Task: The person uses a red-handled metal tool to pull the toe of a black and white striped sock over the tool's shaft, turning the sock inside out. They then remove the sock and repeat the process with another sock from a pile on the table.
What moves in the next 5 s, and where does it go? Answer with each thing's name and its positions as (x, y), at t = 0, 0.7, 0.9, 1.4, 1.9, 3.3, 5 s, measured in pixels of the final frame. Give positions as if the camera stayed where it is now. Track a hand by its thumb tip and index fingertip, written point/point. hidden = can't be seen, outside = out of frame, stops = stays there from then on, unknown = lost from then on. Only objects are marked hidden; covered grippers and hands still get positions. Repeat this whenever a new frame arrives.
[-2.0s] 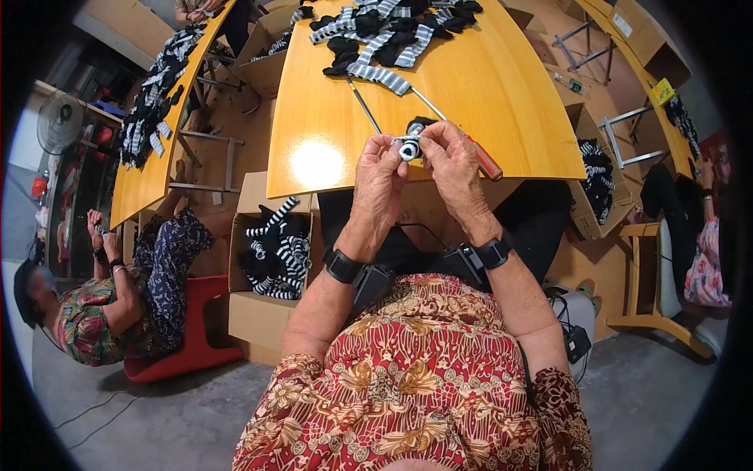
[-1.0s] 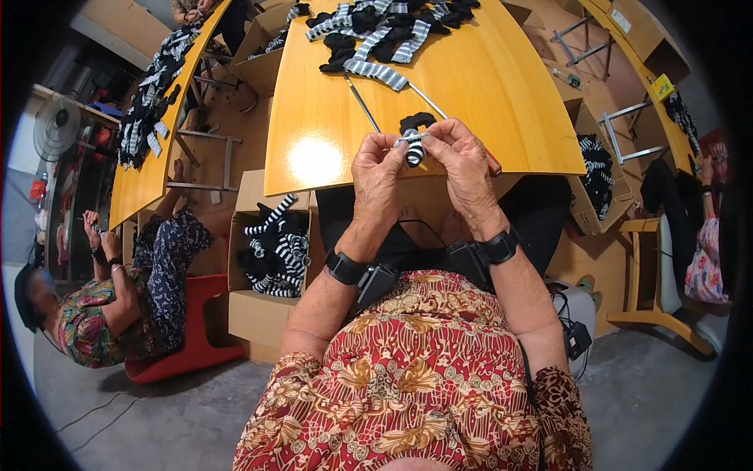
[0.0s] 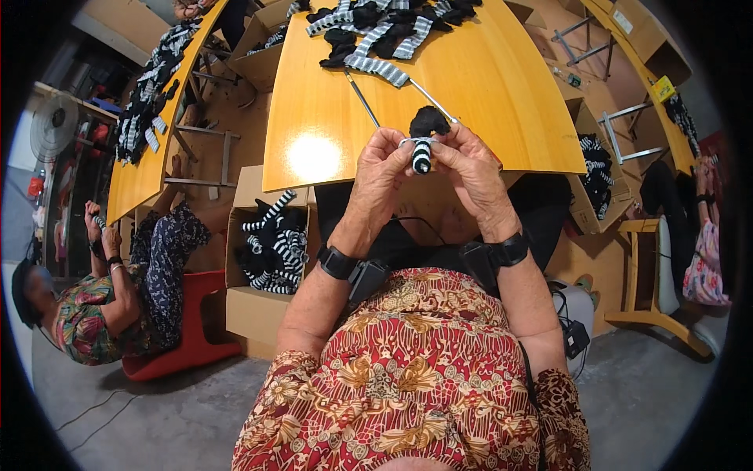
left hand: (410, 142)/(405, 139) (425, 148)/(422, 149) (412, 145)/(406, 145) (406, 143)/(400, 141) (410, 143)/(402, 133) (407, 137)/(410, 142) (387, 149)/(403, 125)
right hand: (437, 142)/(436, 137) (432, 131)/(434, 131) (432, 135)/(433, 134) (430, 138)/(431, 137) (434, 139)/(431, 136) (430, 131)/(433, 131) (417, 146)/(415, 121)

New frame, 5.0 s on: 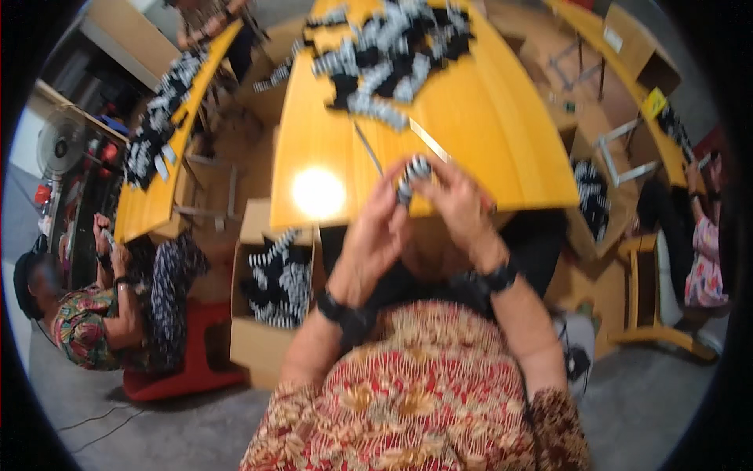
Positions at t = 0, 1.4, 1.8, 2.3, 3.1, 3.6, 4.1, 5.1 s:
black and white striped sock: (413, 174) (379, 174) (366, 163) (377, 161) (384, 158) (386, 156) (376, 166) (399, 146)
red-handled screwdriver: (447, 158) (451, 162) (465, 211) (459, 239) (445, 235) (449, 237) (454, 235) (465, 221)
left hand: (389, 187)/(404, 164) (356, 145)/(373, 145) (345, 138)/(356, 141) (352, 135)/(366, 141) (355, 132)/(373, 130) (360, 133)/(378, 132) (358, 134)/(376, 140) (413, 137)/(432, 135)
right hand: (416, 185)/(415, 161) (463, 187)/(463, 162) (501, 250)/(492, 222) (493, 276)/(483, 248) (480, 278)/(471, 249) (477, 279)/(471, 251) (476, 274)/(476, 242) (485, 263)/(487, 233)

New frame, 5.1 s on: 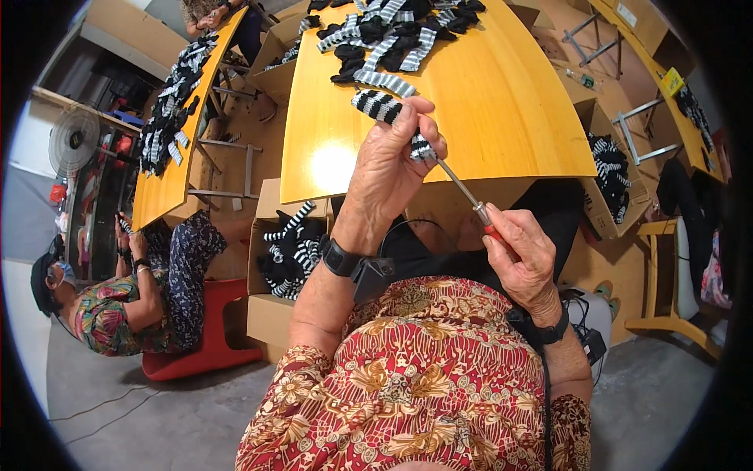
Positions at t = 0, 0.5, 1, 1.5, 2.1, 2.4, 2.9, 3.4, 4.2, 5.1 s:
black and white striped sock: (393, 115) (403, 123) (404, 131) (403, 118) (446, 126) (421, 112) (408, 116) (420, 123) (418, 119) (418, 112)
red-handled screwdriver: (466, 192) (458, 202) (452, 191) (456, 183) (478, 181) (469, 169) (464, 170) (478, 180) (475, 173) (470, 166)
left hand: (406, 105)/(428, 103) (432, 131)/(458, 152) (421, 127)/(450, 134) (343, 82)/(375, 72) (416, 62)/(442, 52) (369, 59)/(412, 43) (365, 38)/(373, 20) (409, 47)/(424, 20) (395, 68)/(445, 56) (406, 75)/(435, 85)
right hand: (492, 237)/(492, 205) (474, 233)/(471, 197) (482, 244)/(479, 205) (488, 245)/(485, 211) (498, 225)/(494, 190) (493, 220)/(490, 185) (497, 228)/(489, 193) (507, 218)/(499, 185) (503, 206)/(494, 176) (492, 207)/(489, 181)

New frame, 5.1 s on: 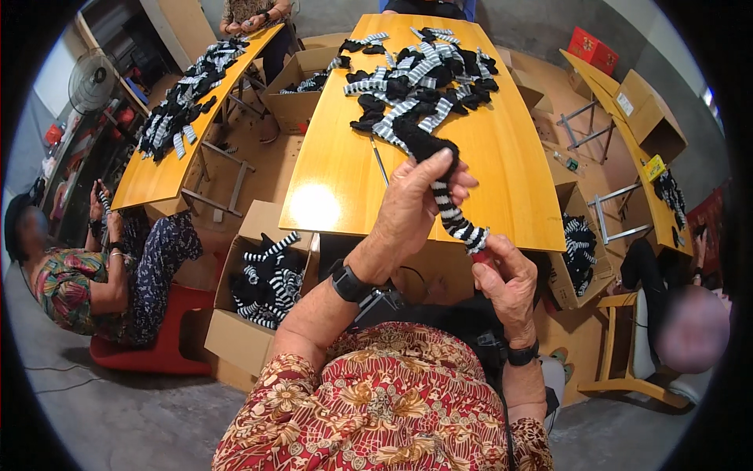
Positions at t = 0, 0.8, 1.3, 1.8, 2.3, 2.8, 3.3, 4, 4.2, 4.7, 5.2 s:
black and white striped sock: (440, 183) (440, 169) (358, 147) (336, 165) (351, 165) (397, 166) (420, 175) (422, 175) (410, 173) (388, 186) (412, 211)
red-handled screwdriver: (467, 233) (465, 227) (484, 213) (455, 245) (421, 268) (438, 240) (444, 236) (447, 233) (443, 234) (438, 206) (418, 218)
left hand: (440, 150)/(458, 163) (424, 151)/(427, 147) (341, 130)/(340, 123) (315, 131)/(330, 127) (326, 132)/(344, 126) (372, 138)/(386, 131) (403, 150)/(407, 136) (404, 154)/(414, 148) (383, 147)/(391, 138) (383, 159)/(388, 151) (419, 185)/(422, 178)
right hand: (478, 269)/(481, 248) (484, 266)/(481, 239) (499, 240)/(496, 225) (490, 287)/(484, 263) (463, 307)/(456, 284) (464, 278)/(459, 254) (461, 276)/(461, 252) (465, 268)/(465, 247) (467, 271)/(465, 247) (457, 221)/(454, 209) (437, 200)/(436, 189)

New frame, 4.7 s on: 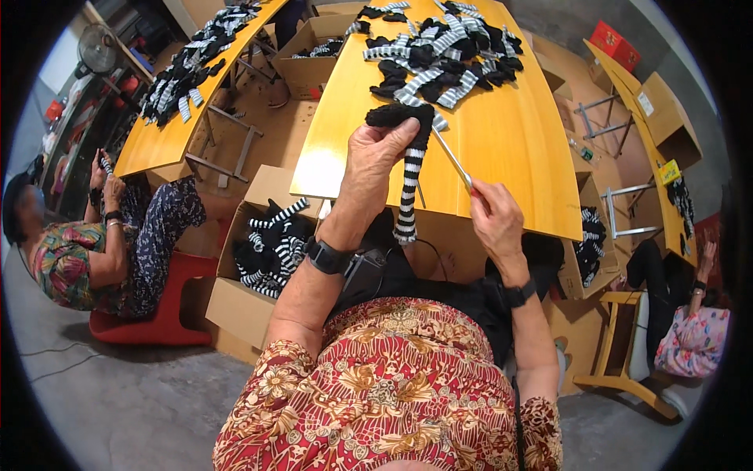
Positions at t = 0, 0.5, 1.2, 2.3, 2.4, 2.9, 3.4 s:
black and white striped sock: (415, 153) (439, 182) (438, 190) (381, 166) (364, 157) (367, 148) (414, 144)
red-handled screwdriver: (466, 179) (454, 190) (454, 190) (458, 198) (472, 222) (466, 248) (459, 217)
left hand: (412, 124)/(417, 116) (449, 156)/(452, 148) (428, 148)/(431, 150) (365, 134)/(382, 131) (339, 128)/(360, 121) (339, 117)/(361, 110) (389, 115)/(408, 111)
right hand: (479, 197)/(477, 184) (466, 173)/(465, 162) (462, 177)/(463, 173) (484, 228)/(483, 207) (502, 261)/(501, 234) (493, 289)/(495, 262) (474, 256)/(478, 230)

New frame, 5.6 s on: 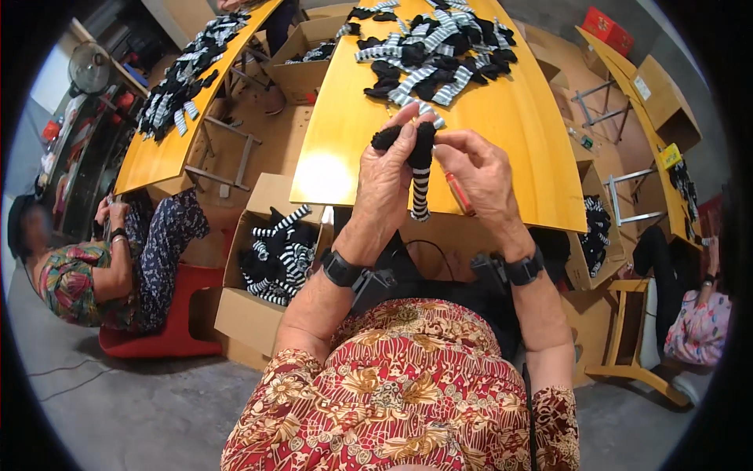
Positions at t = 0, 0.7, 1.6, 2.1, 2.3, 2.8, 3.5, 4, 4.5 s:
black and white striped sock: (421, 162) (421, 173) (447, 153) (437, 191) (440, 187) (433, 184) (375, 162) (409, 197) (366, 179)
red-handled screwdriver: (447, 173) (447, 173) (447, 173) (447, 173) (447, 173) (447, 173) (442, 163) (423, 186) (418, 171)
left hand: (406, 122)/(414, 107) (393, 137)/(412, 127) (428, 157)/(429, 130) (413, 155)/(431, 146) (422, 162)/(435, 153) (434, 174)/(440, 165) (378, 156)/(394, 150) (417, 195)/(436, 195) (349, 148)/(377, 148)
right hand: (439, 152)/(440, 148) (436, 141)/(435, 145) (448, 153)/(452, 138) (447, 158)/(446, 153) (460, 150)/(456, 146) (453, 143)/(445, 146) (453, 195)/(461, 171) (446, 163)/(443, 164) (421, 195)/(427, 165)

